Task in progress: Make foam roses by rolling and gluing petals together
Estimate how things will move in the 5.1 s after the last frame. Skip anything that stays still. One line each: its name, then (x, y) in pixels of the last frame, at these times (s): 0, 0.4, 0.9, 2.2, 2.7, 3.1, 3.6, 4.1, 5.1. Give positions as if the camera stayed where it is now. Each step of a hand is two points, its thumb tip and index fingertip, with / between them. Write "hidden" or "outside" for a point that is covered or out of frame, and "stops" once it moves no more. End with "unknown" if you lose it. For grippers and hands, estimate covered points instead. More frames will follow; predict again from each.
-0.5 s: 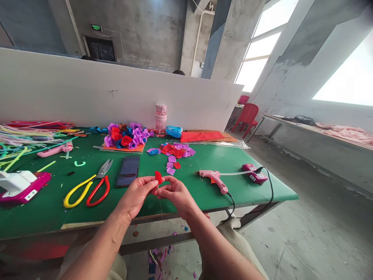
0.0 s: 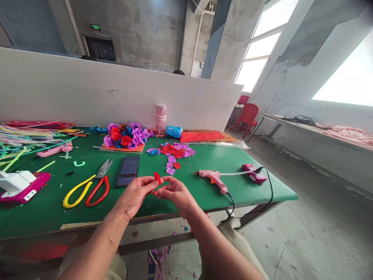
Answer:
thin stem with red petal bud: (158, 179) (157, 178) (154, 179) (158, 175) (155, 176) (156, 176) (158, 175) (156, 177) (156, 167)
left hand: (162, 182)/(163, 182) (160, 181)/(159, 183) (160, 182)/(155, 186) (158, 178)/(159, 180) (156, 178)/(157, 184) (160, 180)/(156, 186) (162, 182)/(160, 185) (162, 182)/(160, 187) (158, 173)/(160, 178)
right hand: (157, 191)/(158, 183) (157, 190)/(157, 185) (156, 191)/(156, 194) (160, 189)/(157, 194) (158, 192)/(156, 196) (159, 192)/(156, 196) (161, 190)/(157, 195) (160, 192)/(157, 197) (178, 165)/(180, 164)

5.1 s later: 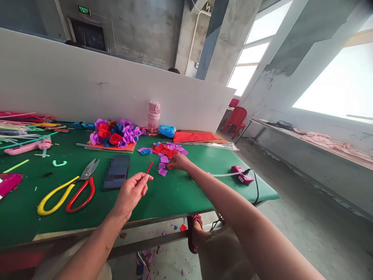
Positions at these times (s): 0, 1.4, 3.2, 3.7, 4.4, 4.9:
thin stem with red petal bud: (149, 170) (161, 176) (167, 181) stops
red foam petal: (170, 166) (167, 193) (166, 200) stops
pink hot glue gun: (207, 180) (207, 180) (189, 189) (183, 195) stops
left hand: (151, 175)/(152, 180) (168, 186)/(161, 190) (164, 194)/(161, 196) (164, 195)/(163, 198) stops
right hand: (170, 166)/(173, 166) (167, 188)/(169, 190) (193, 196)/(190, 196) (187, 201)/(184, 201) stops

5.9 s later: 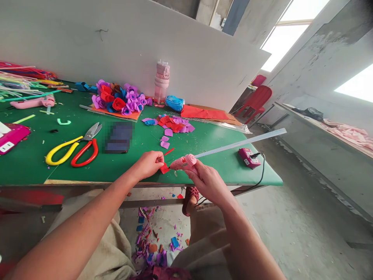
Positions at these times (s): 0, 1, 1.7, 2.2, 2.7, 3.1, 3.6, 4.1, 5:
pink hot glue gun: (185, 163) (183, 163) (183, 164) (183, 164) (185, 163) (188, 163) (184, 164) (184, 165) (208, 155)
right hand: (189, 170)/(188, 170) (186, 171)/(186, 171) (186, 172)/(186, 173) (186, 171)/(186, 170) (189, 170)/(187, 168) (190, 170)/(190, 171) (188, 171)/(188, 172) (186, 172)/(186, 173) (210, 156)/(207, 165)

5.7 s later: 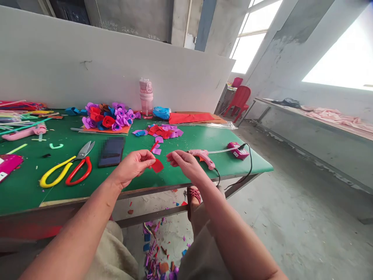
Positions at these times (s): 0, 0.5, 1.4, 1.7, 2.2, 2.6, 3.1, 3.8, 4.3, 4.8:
thin stem with red petal bud: (154, 148) (160, 149) (150, 141) (152, 140) (164, 141) stops
red foam petal: (157, 166) (157, 168) (161, 149) (167, 142) stops
left hand: (159, 162)/(154, 164) (160, 162)/(156, 164) (151, 147)/(150, 153) (155, 146)/(150, 151) (165, 151)/(160, 153) (169, 153)/(164, 154) stops
right hand: (172, 153)/(167, 161) (154, 155)/(150, 167) (161, 146)/(157, 152) (168, 141)/(163, 145) (170, 139)/(164, 147) (172, 140)/(166, 147) (172, 141)/(165, 146) (171, 140)/(164, 144) stops

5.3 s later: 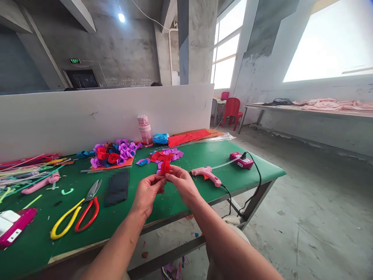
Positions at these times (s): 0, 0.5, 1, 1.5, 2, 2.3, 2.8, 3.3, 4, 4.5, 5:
thin stem with red petal bud: (164, 169) (165, 169) (166, 169) (164, 169) (168, 166) (165, 169) (160, 172) (158, 175) stops
red foam petal: (166, 168) (167, 169) (167, 169) (166, 167) (169, 164) (165, 166) (160, 170) (160, 172) (159, 173) (159, 174) (157, 171)
left hand: (169, 179)/(167, 180) (171, 180)/(168, 181) (171, 181)/(168, 181) (170, 179)/(167, 179) (159, 173)/(161, 175) (159, 174)/(159, 176) (156, 175)/(155, 177) (159, 178)/(160, 177) stops
right hand: (165, 175)/(161, 170) (168, 167)/(162, 172) (169, 167)/(163, 172) (164, 178)/(162, 168) (167, 173)/(167, 166) (165, 176)/(164, 169) (160, 179)/(160, 170) (160, 181)/(159, 172) (159, 181)/(159, 175) stops

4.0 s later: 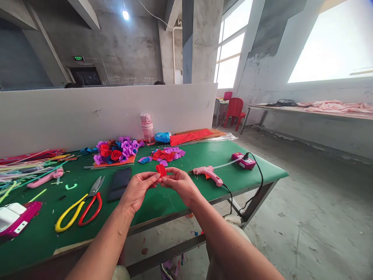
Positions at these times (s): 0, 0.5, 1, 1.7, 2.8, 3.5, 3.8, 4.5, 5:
right hand: (161, 179)/(161, 172) (160, 179)/(162, 173) (160, 177)/(162, 173) (161, 176)/(162, 174) (161, 177)/(162, 176) (162, 176)/(163, 176) (161, 176)/(163, 177) (161, 178)/(162, 181) (163, 177)/(163, 181)

